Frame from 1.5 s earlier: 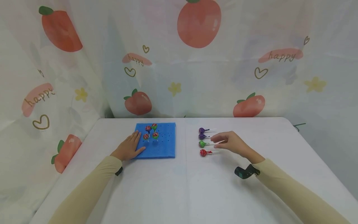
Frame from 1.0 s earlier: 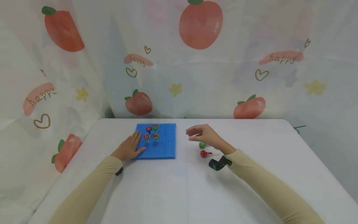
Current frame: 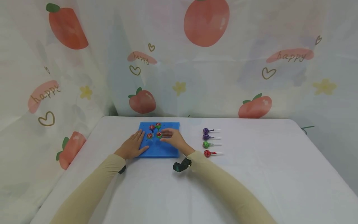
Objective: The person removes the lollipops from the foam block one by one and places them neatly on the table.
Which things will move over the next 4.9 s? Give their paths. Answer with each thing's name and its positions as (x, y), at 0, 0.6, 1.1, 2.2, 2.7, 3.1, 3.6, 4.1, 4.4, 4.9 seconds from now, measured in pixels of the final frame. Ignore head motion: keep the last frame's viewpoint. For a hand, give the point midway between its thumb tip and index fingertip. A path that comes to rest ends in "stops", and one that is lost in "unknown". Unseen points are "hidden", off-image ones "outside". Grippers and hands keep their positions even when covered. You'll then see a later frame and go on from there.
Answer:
green-wrapped lollipop: (159, 136) (159, 136) (159, 134) (172, 122) (184, 112) (193, 109) (202, 112) (207, 120) (207, 122) (206, 124)
right hand: (167, 135) (165, 137) (166, 137) (177, 126) (191, 118) (202, 113) (212, 113) (216, 118) (218, 120) (217, 122)

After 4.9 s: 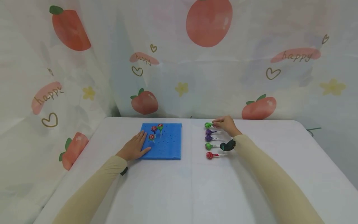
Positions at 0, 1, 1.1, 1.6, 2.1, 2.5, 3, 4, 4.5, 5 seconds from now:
right hand: (220, 123) (223, 124) (224, 124) (223, 125) (226, 124) (225, 119) (203, 116) (167, 132) stops

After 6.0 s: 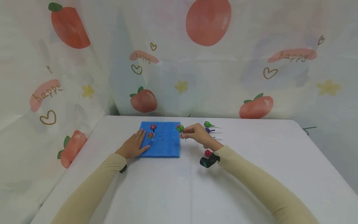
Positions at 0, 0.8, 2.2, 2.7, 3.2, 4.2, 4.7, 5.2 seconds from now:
green-wrapped lollipop: (181, 129) (206, 136) (232, 145) (234, 145) stops
right hand: (188, 134) (218, 135) (243, 143) (247, 143) (251, 141) (205, 123) (178, 128) (167, 133)

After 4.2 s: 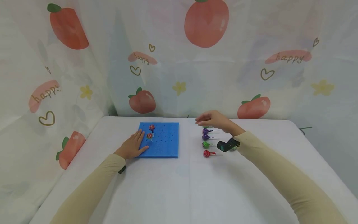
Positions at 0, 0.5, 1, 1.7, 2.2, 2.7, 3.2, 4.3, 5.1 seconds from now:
green-wrapped lollipop: (150, 136) (150, 136) (150, 136) (150, 136) (149, 136) (152, 137) (153, 137) (156, 134) (177, 132)
right hand: (204, 123) (176, 129) (166, 134) (158, 137) (157, 139) (158, 139) (159, 138) (166, 138) (189, 129)

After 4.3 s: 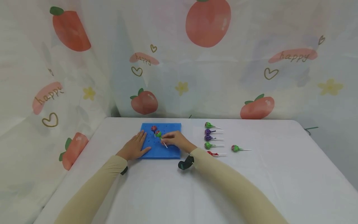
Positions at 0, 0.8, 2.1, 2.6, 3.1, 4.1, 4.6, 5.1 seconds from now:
green-wrapped lollipop: (158, 135) (179, 133) (228, 136) (232, 139) stops
right hand: (168, 139) (191, 130) (241, 132) (247, 134) (253, 135) (244, 124) (212, 119) (186, 122)

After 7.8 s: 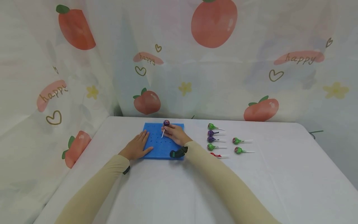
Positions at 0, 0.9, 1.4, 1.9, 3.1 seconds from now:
purple-wrapped lollipop: (166, 124) (180, 123) (199, 120) (219, 124) hidden
right hand: (171, 126) (190, 126) (208, 120) (229, 121) unknown

